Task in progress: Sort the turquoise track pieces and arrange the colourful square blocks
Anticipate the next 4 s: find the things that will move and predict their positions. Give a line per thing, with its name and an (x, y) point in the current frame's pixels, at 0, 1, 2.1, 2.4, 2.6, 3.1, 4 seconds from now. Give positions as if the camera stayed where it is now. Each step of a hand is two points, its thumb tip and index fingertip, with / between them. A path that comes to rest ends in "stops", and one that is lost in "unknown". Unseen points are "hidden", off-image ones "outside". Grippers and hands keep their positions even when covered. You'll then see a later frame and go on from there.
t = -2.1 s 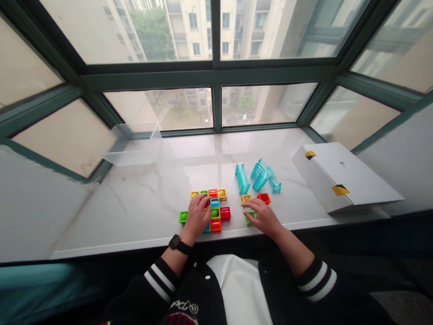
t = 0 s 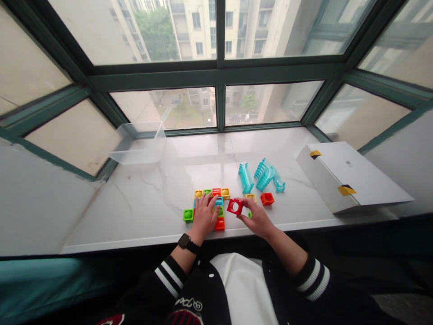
dark red square block: (235, 207) (234, 207) (280, 210) (275, 212) stops
left hand: (218, 206)/(219, 196) (232, 210)/(230, 203) (216, 207)/(216, 198) (216, 208)/(217, 198) (216, 208)/(217, 199) stops
right hand: (238, 215)/(237, 202) (236, 217)/(236, 198) (275, 215)/(280, 201) (271, 217)/(275, 206) stops

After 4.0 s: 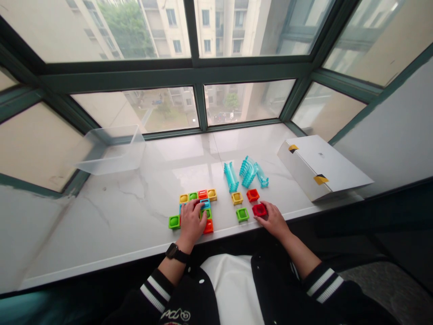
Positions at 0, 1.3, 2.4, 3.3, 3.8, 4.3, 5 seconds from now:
yellow square block: (212, 194) (212, 194) (213, 194) (212, 203) (211, 209) (217, 210) (220, 208)
left hand: (204, 212)/(205, 205) (205, 212)/(207, 200) (206, 212)/(207, 198) (206, 213)/(205, 202) (210, 217)/(211, 215) (211, 214)/(215, 212) (222, 211)/(219, 210)
right hand: (256, 216)/(260, 203) (219, 206)/(213, 195) (219, 204)/(215, 196) (221, 218)/(217, 206) (221, 221)/(216, 207) (220, 218)/(215, 205) (225, 215)/(221, 199)

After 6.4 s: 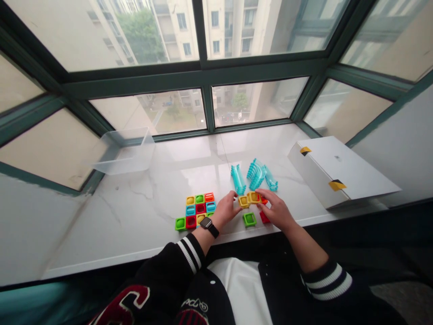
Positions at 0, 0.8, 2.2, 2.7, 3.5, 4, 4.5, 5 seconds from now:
yellow square block: (254, 198) (245, 199) stops
left hand: (242, 209)/(238, 198) (241, 208)/(239, 199) (204, 204)/(205, 200) (200, 210)/(203, 206) (202, 210)/(205, 207) (202, 210)/(205, 207) (207, 211)/(205, 202) (210, 214)/(206, 203)
right hand: (259, 202)/(255, 192) (251, 202)/(244, 193) (251, 202)/(244, 193) (255, 200)/(251, 192) (221, 234)/(217, 231) stops

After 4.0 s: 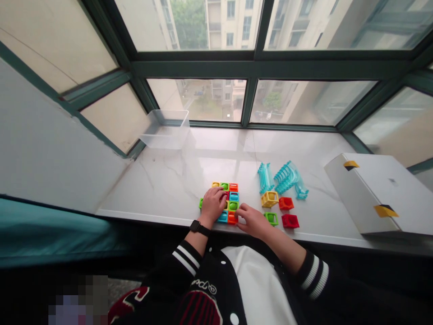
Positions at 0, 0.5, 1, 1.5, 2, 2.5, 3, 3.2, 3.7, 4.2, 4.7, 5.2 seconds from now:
orange square block: (233, 218) (233, 218) (233, 217) (236, 219) (249, 208) (249, 209) (246, 208) (250, 207) (260, 209) (307, 202) (299, 203) (290, 199)
left hand: (225, 196)/(228, 195) (229, 199)/(229, 190) (231, 202)/(229, 191) (232, 202)/(229, 191) (231, 202)/(229, 192) (242, 206)/(243, 200) (245, 211)/(242, 201) (252, 213)/(245, 203) (256, 214)/(253, 204) (236, 199)/(238, 194) stops
right hand: (238, 223)/(236, 220) (238, 224)/(236, 222) (238, 223)/(237, 222) (243, 222)/(242, 223) (255, 214)/(258, 212) (254, 217)/(253, 204) (249, 219)/(249, 200) (249, 216)/(252, 196) (258, 216)/(261, 196) (295, 209)/(308, 192) (290, 208)/(297, 196) (284, 204)/(290, 193)

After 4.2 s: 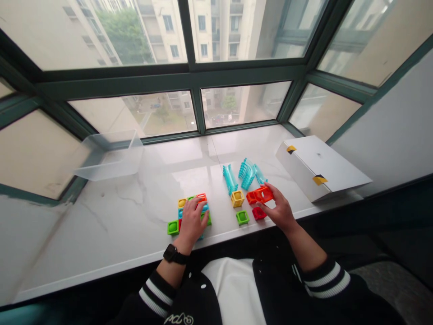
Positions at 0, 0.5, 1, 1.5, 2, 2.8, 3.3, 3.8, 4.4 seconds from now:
orange square block: (265, 194) (262, 195) (255, 194) stops
left hand: (206, 211)/(208, 204) (205, 212)/(206, 203) (206, 212)/(206, 204) (206, 212)/(206, 204) (205, 212)/(206, 204) (205, 212)/(206, 204) (192, 206)/(196, 199) (199, 209)/(203, 205) (201, 210)/(204, 207)
right hand: (258, 202)/(264, 184) (256, 202)/(260, 188) (252, 199)/(254, 187) (252, 200)/(254, 188) (251, 200)/(254, 188) (252, 200)/(263, 182) (246, 202)/(240, 195) (212, 232)/(206, 222) (212, 229)/(209, 223)

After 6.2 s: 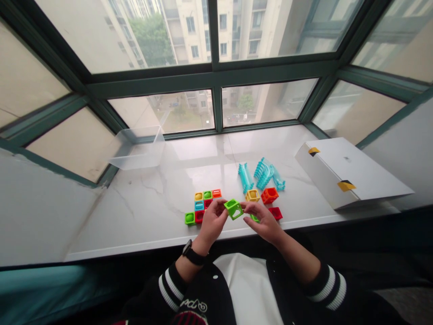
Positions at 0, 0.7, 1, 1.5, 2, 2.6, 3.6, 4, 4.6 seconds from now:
green square block: (234, 209) (240, 211) (244, 213) (257, 214) (262, 214) (257, 214) stops
left hand: (231, 208)/(227, 204) (233, 215)/(234, 203) (242, 221)/(242, 207) (255, 226)/(254, 207) (256, 224)/(254, 211) stops
right hand: (244, 218)/(244, 213) (248, 218)/(245, 203) (250, 218)/(247, 203) (267, 219)/(260, 206) (270, 218)/(263, 206) (265, 218)/(257, 207) stops

